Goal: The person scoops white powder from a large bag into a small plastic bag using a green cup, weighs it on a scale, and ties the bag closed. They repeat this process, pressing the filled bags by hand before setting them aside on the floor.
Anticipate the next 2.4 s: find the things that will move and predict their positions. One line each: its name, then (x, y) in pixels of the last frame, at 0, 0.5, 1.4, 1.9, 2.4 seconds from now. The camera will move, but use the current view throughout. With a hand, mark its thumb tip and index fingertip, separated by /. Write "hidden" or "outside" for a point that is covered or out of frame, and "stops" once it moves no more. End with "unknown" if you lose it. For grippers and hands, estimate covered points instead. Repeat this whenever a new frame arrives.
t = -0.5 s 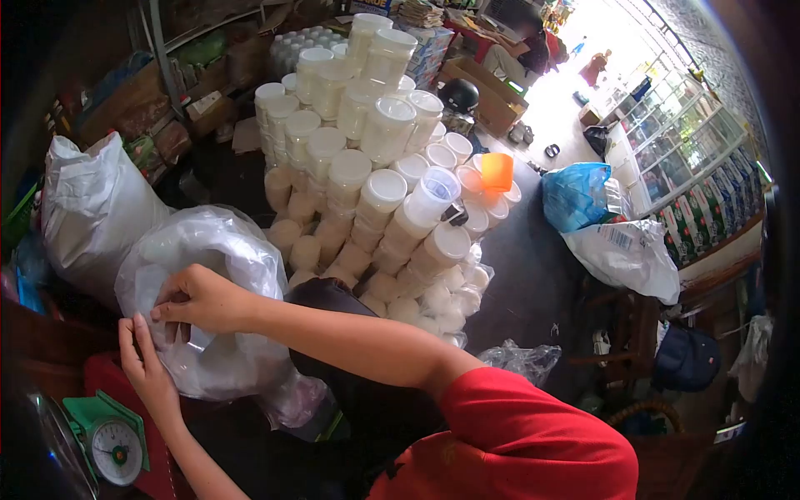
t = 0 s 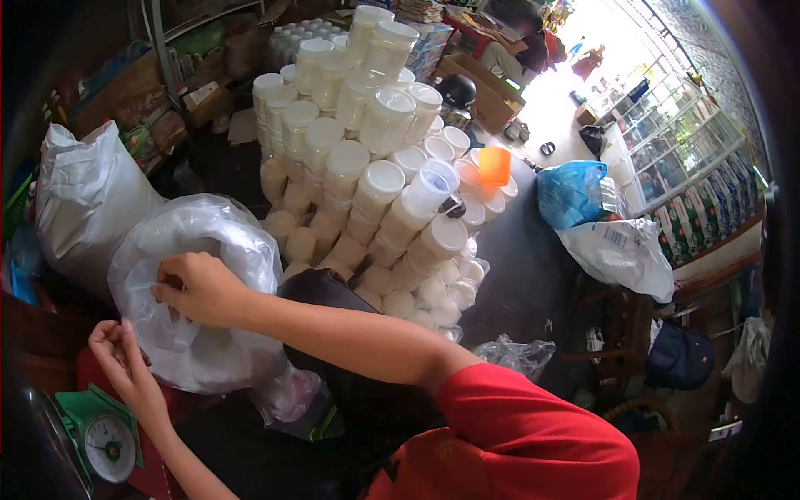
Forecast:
small clear plastic bag: (178, 320) (171, 328) (169, 316) (157, 319) (156, 326)
left hand: (117, 328)/(111, 319) (155, 321)/(147, 310) (162, 332)/(154, 320) (151, 336)/(141, 317) (151, 333)/(152, 326)
right hand: (161, 293)/(171, 297) (163, 300)/(169, 307) (170, 303)/(181, 296) (174, 317)/(185, 303) (175, 346)/(167, 336)

